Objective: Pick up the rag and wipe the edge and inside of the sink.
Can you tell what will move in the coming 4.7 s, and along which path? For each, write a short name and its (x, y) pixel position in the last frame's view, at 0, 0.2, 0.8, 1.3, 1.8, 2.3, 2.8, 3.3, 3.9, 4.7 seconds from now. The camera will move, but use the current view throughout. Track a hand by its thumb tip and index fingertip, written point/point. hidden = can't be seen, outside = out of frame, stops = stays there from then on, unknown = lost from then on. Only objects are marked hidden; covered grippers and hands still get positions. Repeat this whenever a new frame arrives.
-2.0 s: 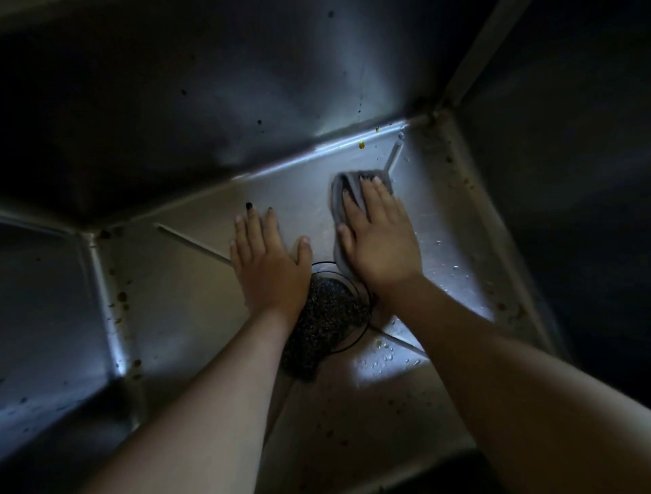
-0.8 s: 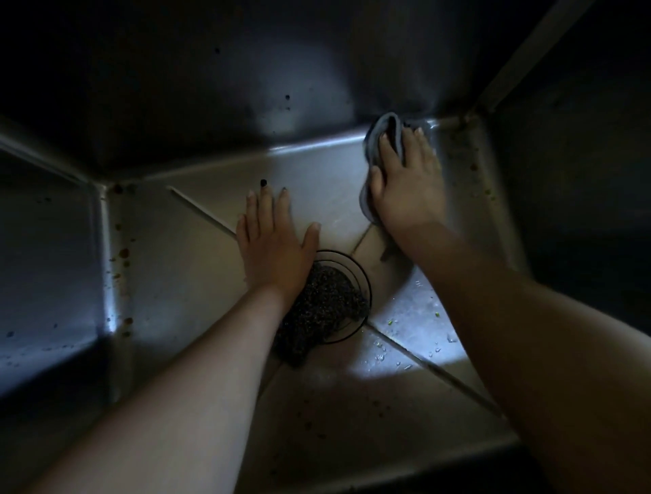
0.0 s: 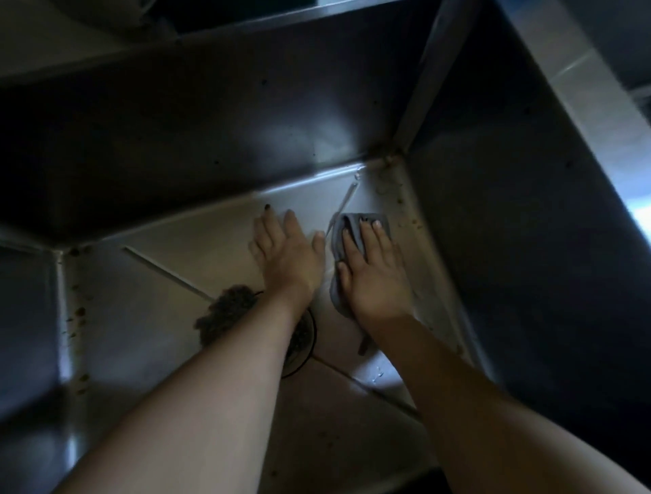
gray rag: (356, 255) (362, 222) (380, 247) (375, 198) (386, 233) (384, 225) (390, 245) (382, 218) (387, 237) (365, 357)
left hand: (317, 233)/(288, 209) (321, 240)/(290, 228) (320, 241)/(289, 221) (320, 239)/(286, 218) (320, 239)/(287, 215) (321, 239)/(287, 213) (321, 237)/(287, 216) (325, 233)/(285, 211) (327, 234)/(288, 213) (372, 290)/(389, 254)
right hand: (342, 263)/(347, 240) (344, 226)/(350, 194) (367, 256)/(375, 228) (363, 207)/(370, 180) (378, 239)/(385, 211) (373, 235)/(378, 207) (378, 252)/(384, 225) (370, 230)/(377, 199) (370, 246)/(382, 211) (334, 354)/(353, 339)

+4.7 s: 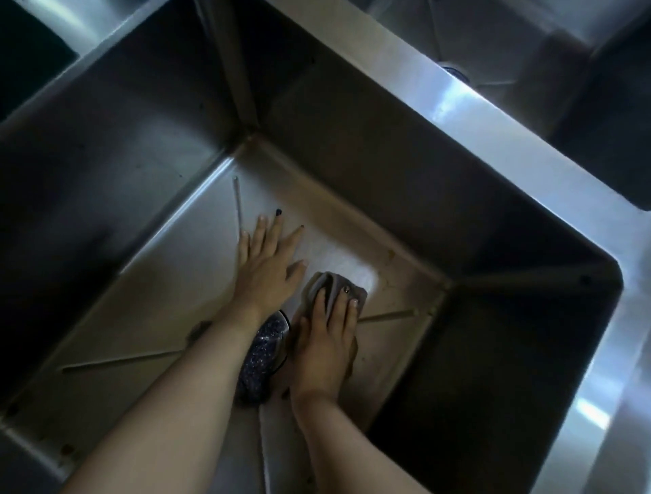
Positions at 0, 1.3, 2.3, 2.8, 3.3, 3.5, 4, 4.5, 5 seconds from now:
gray rag: (332, 306) (345, 272) (377, 328) (401, 288) (397, 294) (398, 286) (373, 302) (326, 315) (323, 310)
left hand: (304, 255)/(299, 219) (305, 260)/(298, 222) (304, 261)/(298, 224) (305, 261)/(299, 223) (304, 262)/(297, 225) (304, 262)/(297, 225) (301, 258)/(296, 223) (235, 312)/(225, 288) (108, 453)/(13, 430)
right hand: (307, 321)/(316, 299) (325, 278)/(339, 260) (359, 330)/(383, 322) (390, 288)/(411, 285) (384, 292)/(404, 287) (382, 285)/(397, 282) (359, 313)/(389, 284) (322, 298)/(332, 258) (303, 290)/(298, 201)

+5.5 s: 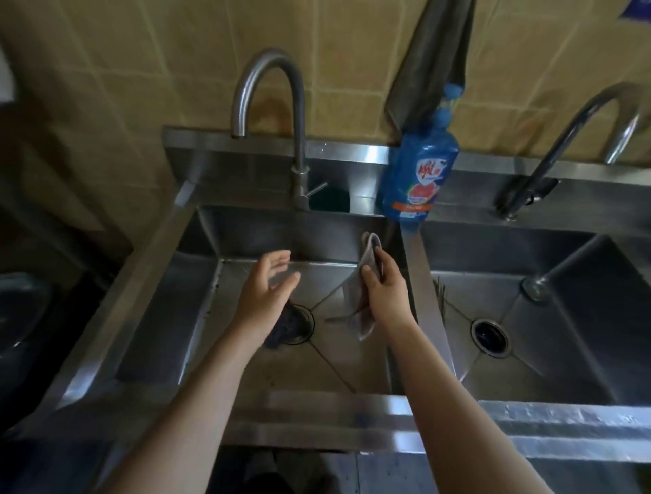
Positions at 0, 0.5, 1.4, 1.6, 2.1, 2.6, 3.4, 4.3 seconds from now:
gray rag: (364, 283) (317, 290) (308, 358) (292, 374) (266, 390) (243, 383) (276, 363) (262, 387)
left hand: (296, 271)/(292, 252) (267, 282)/(262, 261) (258, 370)/(247, 350) (231, 385)/(221, 368) (208, 376)/(189, 367) (207, 385)/(190, 385) (207, 383)/(190, 386) (207, 384)/(187, 381)
right hand: (365, 266)/(376, 243) (317, 266)/(319, 246) (295, 347)/(286, 334) (287, 370)/(277, 359) (271, 400)/(255, 392) (247, 399)/(236, 393) (278, 373)/(268, 363) (268, 401)/(256, 396)

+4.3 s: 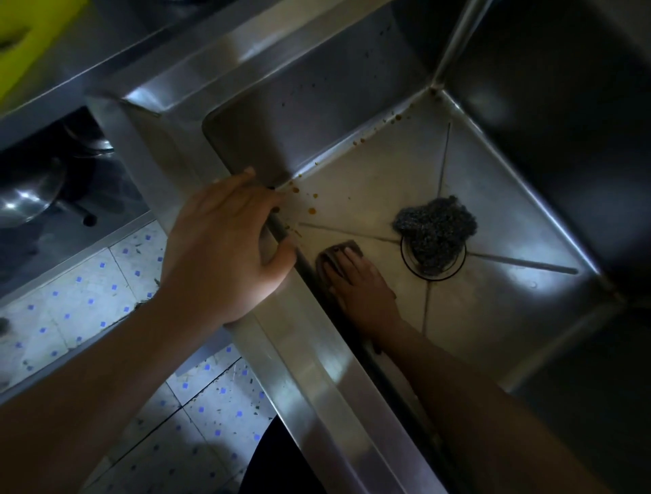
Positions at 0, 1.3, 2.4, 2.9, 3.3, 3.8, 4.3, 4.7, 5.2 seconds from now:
gray rag: (342, 271) (353, 234) (367, 290) (342, 240) (312, 217) (294, 223) (317, 191) (304, 222) (320, 187)
left hand: (286, 237)/(273, 205) (287, 237)/(274, 205) (296, 244)/(288, 201) (242, 146)/(261, 122) (259, 74)/(278, 50) (265, 73)/(290, 38) (267, 69)/(289, 35) stops
right hand: (335, 290)/(330, 270) (342, 250)/(342, 229) (366, 287)/(362, 267) (335, 218)/(340, 199) (311, 204)/(308, 185) (289, 233)/(277, 214) (307, 205)/(307, 183) (293, 241)/(289, 221) (311, 208)/(308, 181)

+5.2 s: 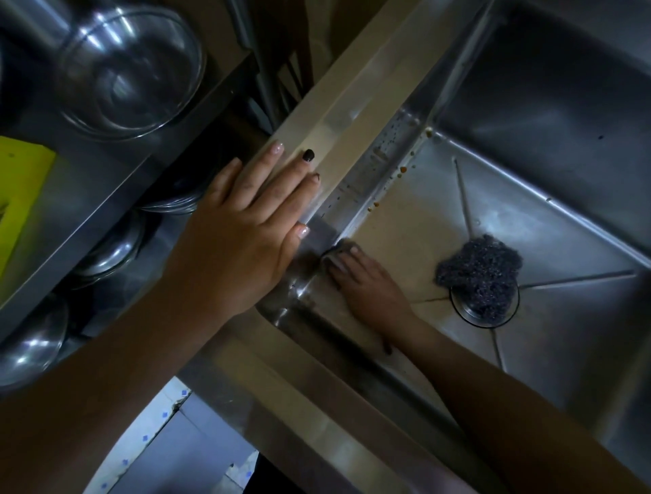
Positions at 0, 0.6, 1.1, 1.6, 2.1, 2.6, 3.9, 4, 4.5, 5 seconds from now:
gray rag: (348, 265) (346, 276) (382, 247) (372, 262) (393, 253) (401, 280) (389, 202) (386, 202) (391, 200) (423, 162)
left hand: (298, 216)/(309, 170) (297, 216)/(308, 170) (297, 217)/(308, 171) (297, 215)/(310, 172) (295, 219)/(305, 173) (298, 216)/(307, 173) (434, 30)/(456, 4) (433, 32)/(454, 5) (434, 38)/(447, 11) (435, 39)/(455, 1)
right hand: (345, 289)/(333, 261) (331, 300)/(337, 276) (367, 256)/(371, 225) (354, 279)/(361, 253) (377, 263)/(383, 231) (406, 285)/(398, 257) (390, 200)/(410, 183) (383, 202)/(405, 185) (377, 193)/(393, 186) (409, 156)/(426, 144)

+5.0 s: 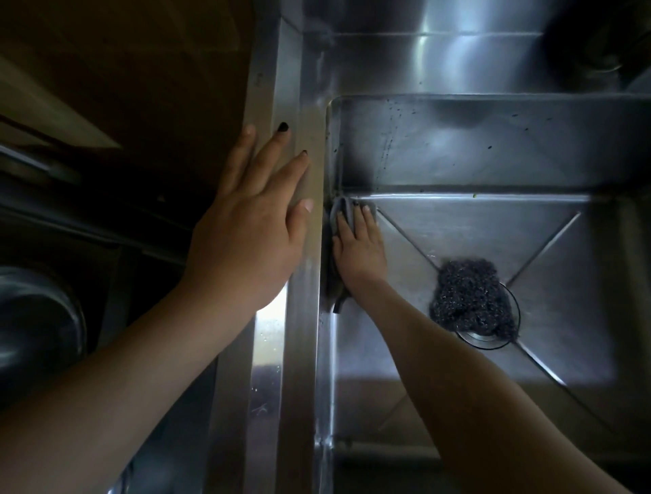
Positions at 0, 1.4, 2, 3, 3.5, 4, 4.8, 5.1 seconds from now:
gray rag: (351, 229) (362, 244) (351, 218) (351, 230) (385, 233) (385, 272) (343, 236) (332, 188)
right hand: (336, 234)/(342, 210) (348, 258)/(352, 230) (338, 231)/(340, 221) (337, 242)/(340, 228) (372, 242)/(376, 224) (383, 284)/(384, 252) (355, 210)/(350, 194) (332, 161)/(337, 128)

